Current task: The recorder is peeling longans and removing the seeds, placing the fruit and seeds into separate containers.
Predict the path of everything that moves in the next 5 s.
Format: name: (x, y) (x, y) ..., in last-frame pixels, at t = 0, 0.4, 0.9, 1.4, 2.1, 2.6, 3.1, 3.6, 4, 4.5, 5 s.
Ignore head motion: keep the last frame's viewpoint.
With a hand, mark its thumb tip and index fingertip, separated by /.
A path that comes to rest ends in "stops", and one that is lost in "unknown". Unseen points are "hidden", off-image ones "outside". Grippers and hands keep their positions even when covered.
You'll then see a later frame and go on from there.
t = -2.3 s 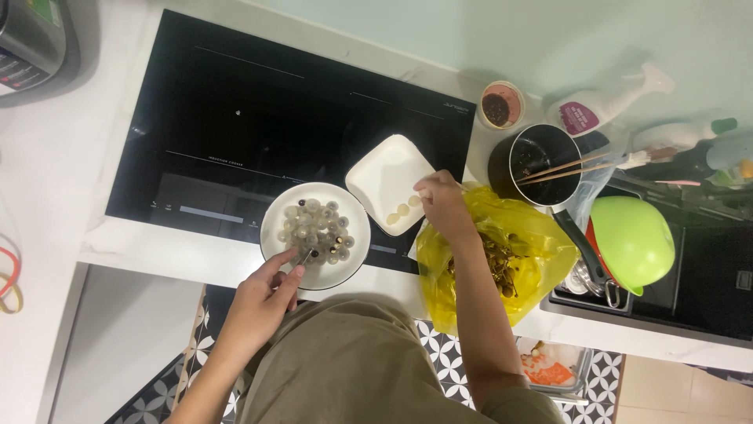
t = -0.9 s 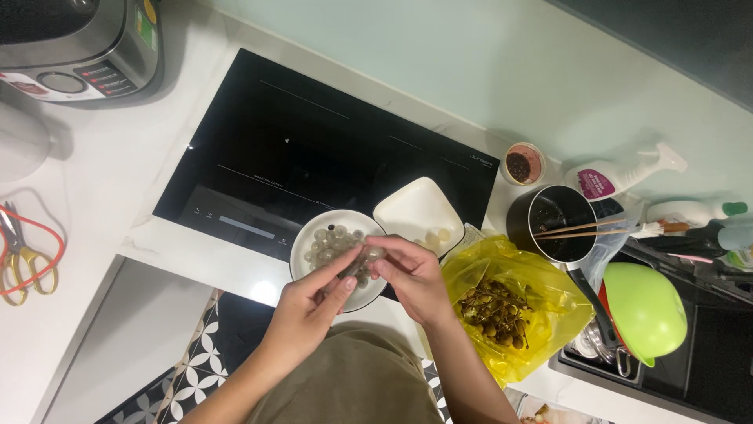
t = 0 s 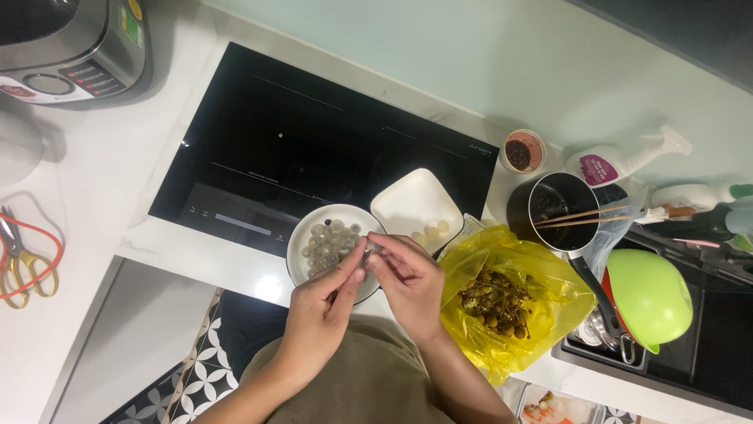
left hand: (361, 280)/(368, 246) (357, 270)/(365, 236) (366, 283)/(373, 244) (367, 275)/(372, 240) (368, 280)/(373, 238) (358, 267)/(368, 233) (365, 275)/(372, 234) (357, 267)/(366, 232) (362, 276)/(366, 235) (362, 271)/(368, 237) (342, 264)/(347, 226)
right hand: (370, 264)/(370, 238) (374, 252)/(376, 229) (379, 262)/(376, 237) (371, 254)/(377, 232) (379, 258)/(379, 233) (372, 252)/(375, 230) (376, 259)/(377, 232) (373, 256)/(375, 232) (373, 255)/(373, 230) (372, 250)/(380, 230) (372, 241)/(361, 231)

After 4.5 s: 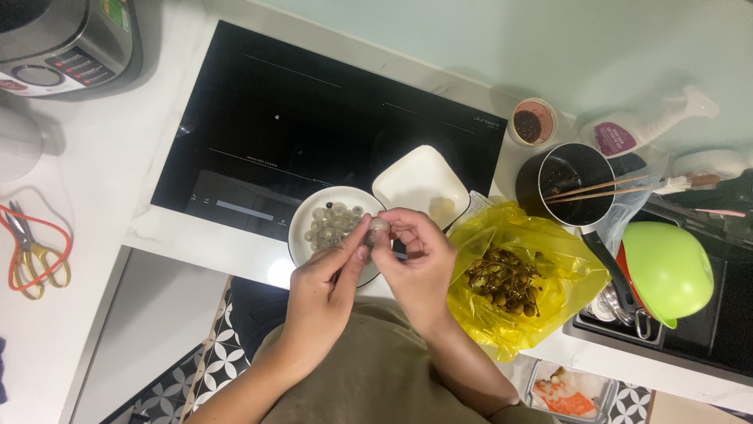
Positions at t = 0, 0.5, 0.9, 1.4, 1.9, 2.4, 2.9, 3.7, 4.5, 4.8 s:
small metal pitting tool: (367, 240) (352, 245) (339, 244) (335, 241) (329, 248) (326, 252) (323, 256) (313, 256) (312, 245) (330, 253)
peeled longan: (379, 226) (359, 232) (343, 229) (342, 228) (337, 241) (326, 245) (431, 188) (447, 195) (449, 202) (449, 202)
left hand: (364, 258)/(369, 223) (344, 252)/(349, 212) (328, 257)/(328, 222) (329, 249)/(328, 223) (324, 252)/(324, 230) (324, 264)/(316, 224) (311, 269)/(304, 242) (306, 269)/(298, 243) (307, 263)/(306, 240) (334, 269)/(334, 231)
right hand: (374, 236)/(382, 216) (373, 227)/(362, 217) (354, 227)/(347, 213) (355, 223)/(348, 215) (341, 240)/(337, 227) (336, 236)/(327, 230) (421, 198)/(423, 179) (455, 203)/(443, 195) (325, 249)/(316, 234) (349, 251)/(347, 221)

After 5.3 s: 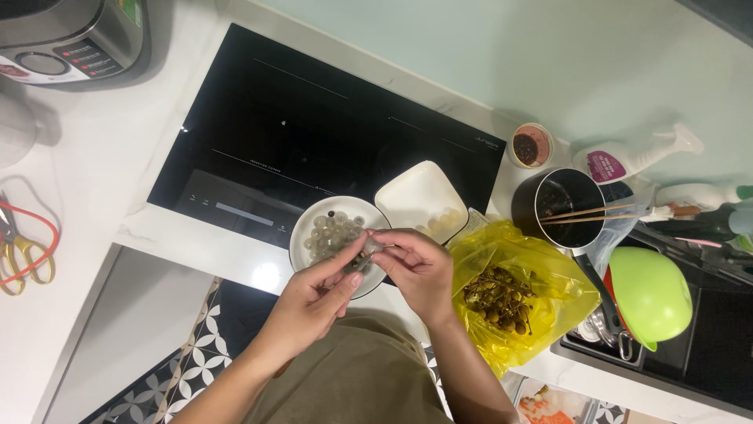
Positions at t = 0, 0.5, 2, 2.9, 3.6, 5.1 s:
small metal pitting tool: (356, 264) (368, 250) (383, 249) stops
peeled longan: (373, 245) (378, 234) (395, 236) (392, 238) (395, 235) (398, 235)
left hand: (360, 281)/(368, 238) (368, 274)/(371, 235) (383, 273)/(389, 234) (378, 280)/(386, 241) (380, 274)/(384, 227) (379, 279)/(385, 233)
right hand: (374, 261)/(378, 237) (375, 253)/(384, 231) (385, 250)/(403, 232) (393, 254)/(396, 228) (393, 248)/(395, 223) (392, 254)/(399, 221)

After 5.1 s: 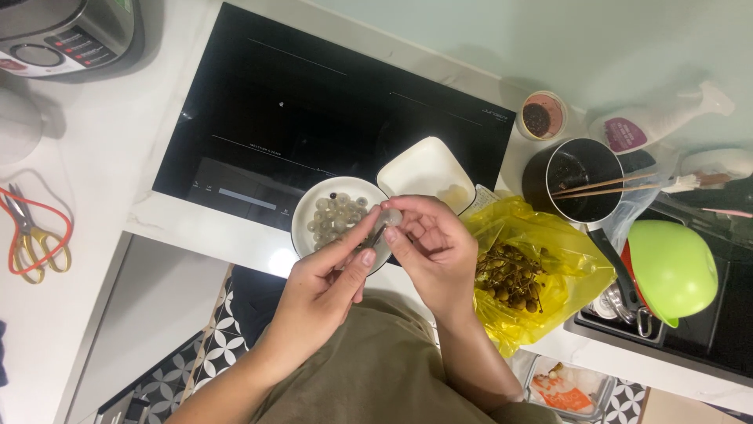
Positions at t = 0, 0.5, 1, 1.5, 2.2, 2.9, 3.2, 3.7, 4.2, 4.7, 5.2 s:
small metal pitting tool: (375, 237) (374, 238) (371, 237) (374, 233) (352, 237) (332, 244) (325, 246) (322, 254) (324, 251) (296, 229) (313, 232)
peeled longan: (391, 217) (387, 222) (385, 219) (385, 222) (364, 224) (335, 231) (332, 233) (355, 220) (411, 213) stops
left hand: (371, 262)/(378, 215) (371, 262)/(380, 220) (370, 258)/(377, 214) (370, 253)/(381, 218) (351, 250)/(356, 203) (319, 262)/(319, 224) (318, 252)/(318, 224) (314, 266)/(311, 237) (314, 263)/(307, 237) (290, 242)/(284, 224) (305, 243)/(304, 226)
right hand: (385, 236)/(391, 202) (386, 234)/(390, 210) (387, 234)/(395, 210) (380, 235)/(388, 209) (377, 233)/(373, 216) (343, 229)/(334, 217) (340, 236)/(329, 224) (365, 221)/(354, 204) (409, 220)/(400, 206) (379, 211)/(369, 197) (359, 225)/(356, 203)

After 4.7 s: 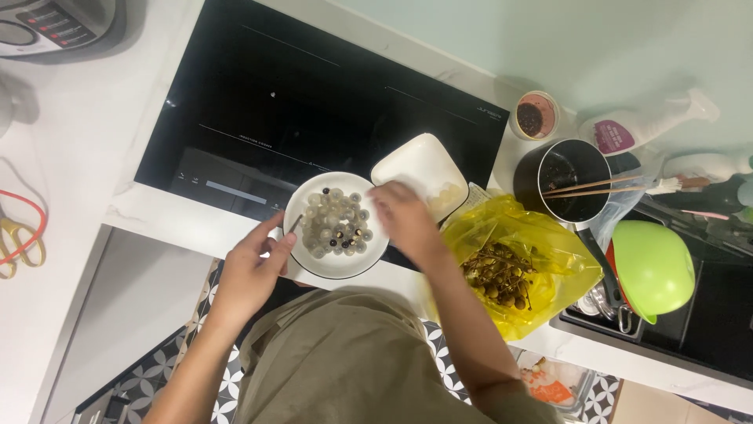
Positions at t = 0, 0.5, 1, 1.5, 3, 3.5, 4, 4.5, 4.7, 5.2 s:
small metal pitting tool: (294, 224) (311, 227) (337, 234) (357, 241) (381, 230) (381, 223) (371, 222) (377, 222) (374, 218) (375, 231)
peeled longan: hidden hidden (357, 221) (371, 222) (396, 213) (394, 210) (387, 205) (387, 210) (384, 207) (387, 214)
left hand: (288, 237)/(281, 219) (303, 239)/(301, 222) (335, 248)/(341, 219) (358, 263)/(361, 220) (378, 253)/(387, 210) (382, 249)/(388, 211) (367, 243)/(372, 199) (374, 246)/(381, 208) (371, 238)/(375, 205) (373, 246)/(380, 206)
right hand: (377, 207)/(367, 193) (356, 221)/(353, 199) (362, 223)/(351, 206) (372, 240)/(375, 203) (393, 233)/(397, 205) (384, 224)/(401, 203) (387, 224)/(388, 194) (382, 222)/(388, 201) (379, 219)/(385, 200) (387, 231)/(387, 204)

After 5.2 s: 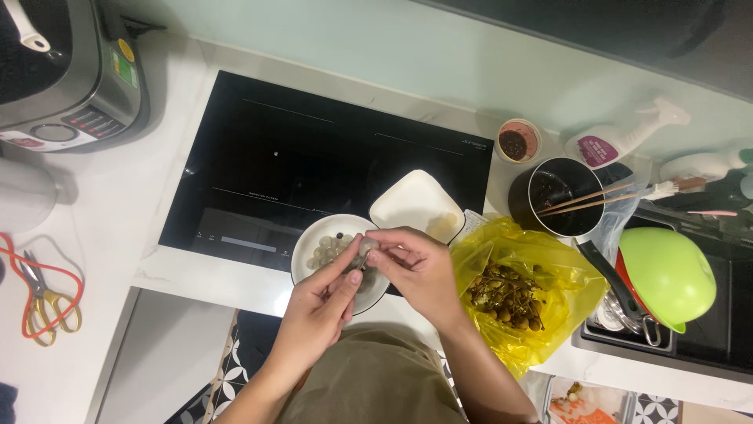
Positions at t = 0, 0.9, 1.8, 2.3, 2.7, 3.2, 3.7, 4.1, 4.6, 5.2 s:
small metal pitting tool: (359, 263) (360, 257) (358, 259) (360, 257) (349, 261) (327, 274) (325, 273) (323, 273) (327, 276) (322, 283)
peeled longan: (368, 246) (370, 244) (368, 242) (370, 245) (359, 246) (338, 264) (330, 272) (329, 257) (327, 265) (405, 225)
left hand: (357, 276)/(362, 240) (362, 276)/(362, 240) (356, 279)/(358, 239) (358, 278)/(363, 246) (348, 274)/(350, 235) (323, 282)/(324, 251) (320, 288)/(324, 261) (316, 279)/(317, 255) (323, 279)/(322, 258) (309, 293)/(304, 271)
right hand: (371, 262)/(367, 237) (365, 255)/(368, 237) (368, 256)/(366, 233) (368, 255)/(371, 237) (368, 259)/(365, 239) (347, 258)/(339, 251) (336, 267)/(329, 262) (339, 252)/(335, 247) (334, 260)/(328, 253) (401, 232)/(401, 214)

